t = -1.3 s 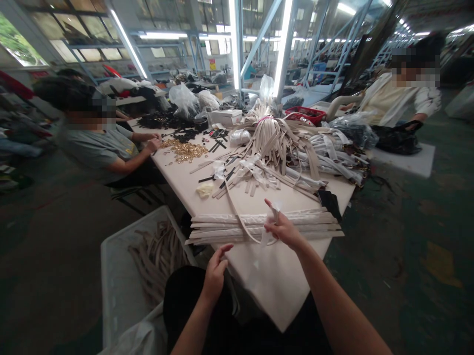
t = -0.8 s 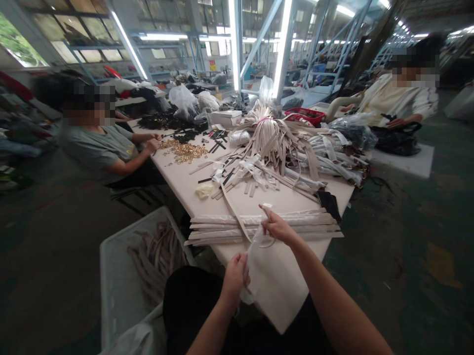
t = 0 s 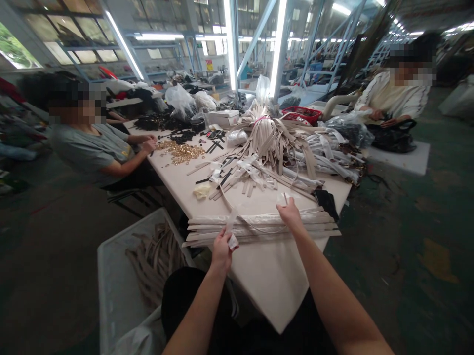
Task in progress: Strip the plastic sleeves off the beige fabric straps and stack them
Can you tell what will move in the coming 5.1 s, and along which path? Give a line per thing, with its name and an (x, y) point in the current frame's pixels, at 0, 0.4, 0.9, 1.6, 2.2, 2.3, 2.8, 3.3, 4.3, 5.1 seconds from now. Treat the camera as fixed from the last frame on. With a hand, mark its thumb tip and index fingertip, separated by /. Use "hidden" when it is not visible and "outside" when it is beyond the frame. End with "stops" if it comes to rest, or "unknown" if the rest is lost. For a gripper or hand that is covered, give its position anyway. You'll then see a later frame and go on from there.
beige fabric strap: (248, 225) (251, 240) (245, 254) (246, 260) (247, 258) (246, 258) (244, 252) (244, 246) (236, 260) (250, 289)
clear plastic sleeve: (256, 217) (257, 228) (248, 238) (246, 237) (244, 229) (244, 229) (246, 225) (240, 214) stops
left hand: (234, 232)/(232, 226) (244, 234)/(246, 238) (245, 233)/(249, 236) (233, 213)/(234, 215) (232, 208)/(232, 209) (233, 205)/(234, 208) (230, 192)/(229, 191) (219, 173)/(216, 170) (255, 239)/(258, 240) (251, 225)/(250, 229)
right hand: (278, 205)/(290, 198) (266, 224)/(268, 222) (250, 240)/(248, 245) (256, 252)/(258, 253) (263, 251)/(259, 247) (262, 251)/(259, 250) (261, 250)/(265, 254) (261, 250)/(263, 253) (256, 238)/(257, 247) (265, 242)/(257, 248)

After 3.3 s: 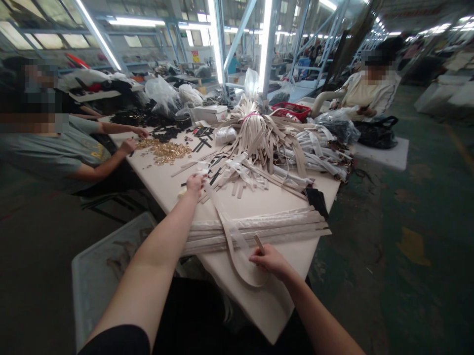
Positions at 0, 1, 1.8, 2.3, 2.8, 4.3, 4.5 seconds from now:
beige fabric strap: (233, 256) (225, 274) (240, 306) (241, 310) (239, 297) (284, 279) (289, 274)
clear plastic sleeve: (228, 221) (227, 225) (227, 221) (230, 219) (227, 221) (225, 223) (217, 224)
left hand: (205, 176)/(201, 173) (244, 249)/(248, 249) (240, 233)/(239, 237) (250, 241)/(249, 241) (249, 242)/(248, 241) (252, 235)/(252, 238) (246, 232)/(246, 234)
right hand: (252, 260)/(254, 263) (245, 248)/(248, 257) (255, 252)/(247, 259) (253, 249)/(248, 260) (249, 252)/(246, 260) (258, 243)/(257, 249) (263, 246)/(262, 253)

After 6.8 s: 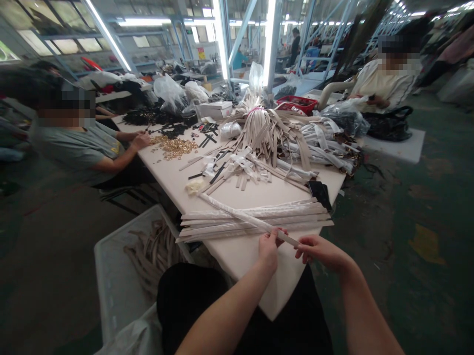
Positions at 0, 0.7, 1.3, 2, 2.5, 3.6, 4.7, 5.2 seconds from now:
beige fabric strap: (256, 221) (252, 219) (250, 217) (247, 210) (243, 214) hidden hidden hidden
bundle of sleeved beige straps: (255, 221) (255, 221) (255, 221) (255, 221) (246, 223) (245, 228) hidden (151, 261)
left hand: (277, 229)/(282, 231) (293, 235)/(298, 239) (292, 234)/(299, 237) (202, 202)/(203, 200) (176, 220)/(177, 219) (211, 238)/(217, 229) unknown
right hand: (297, 247)/(296, 252) (297, 245)/(295, 252) (295, 240)/(294, 249) (303, 220)/(307, 226) unknown

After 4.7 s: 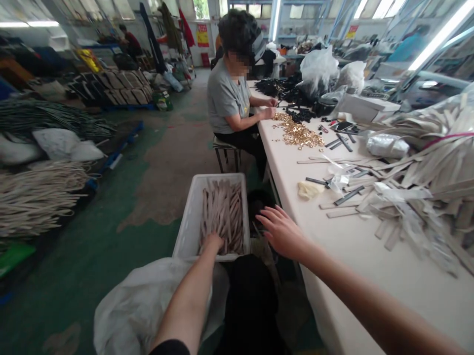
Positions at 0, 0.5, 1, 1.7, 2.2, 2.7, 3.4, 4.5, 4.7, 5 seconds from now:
beige fabric strap: hidden (382, 212) (396, 219) (458, 277) outside outside outside outside outside outside
clear plastic sleeve: hidden hidden hidden hidden (445, 241) outside (468, 299) (462, 291) outside outside
right hand: (267, 232)/(256, 218) (375, 278)/(370, 263) (376, 221)/(367, 214) (405, 314)/(395, 304) outside outside outside (470, 339)/(445, 344) outside outside

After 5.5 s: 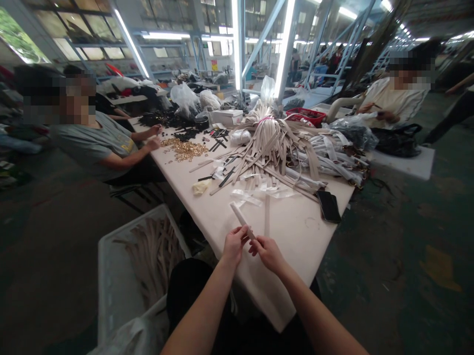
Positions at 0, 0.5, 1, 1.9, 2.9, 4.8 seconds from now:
beige fabric strap: (266, 243) (265, 243) (264, 241) (260, 245) (261, 243) (261, 234)
clear plastic sleeve: (237, 209) (234, 211) (231, 211) (230, 218) stops
left hand: (250, 228)/(251, 231) (244, 218)/(250, 224) (247, 217)/(254, 224) (250, 216)/(252, 224) (249, 224)/(260, 233) (257, 229)/(267, 230)

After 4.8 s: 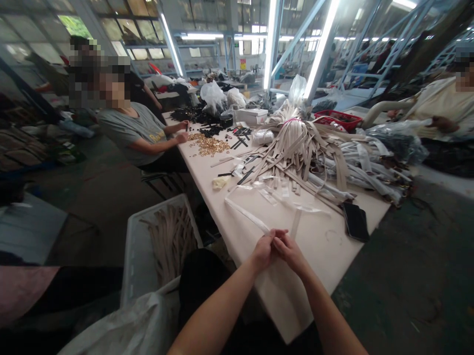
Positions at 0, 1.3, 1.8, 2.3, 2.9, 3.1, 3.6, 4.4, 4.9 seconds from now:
beige fabric strap: (278, 238) (295, 235) (299, 233) (288, 233) (283, 222) (279, 221) (272, 219) (269, 217) (274, 218)
clear plastic sleeve: (246, 213) (252, 216) (259, 210) (249, 214) (238, 208) (233, 208) (239, 210) (239, 209) (245, 212)

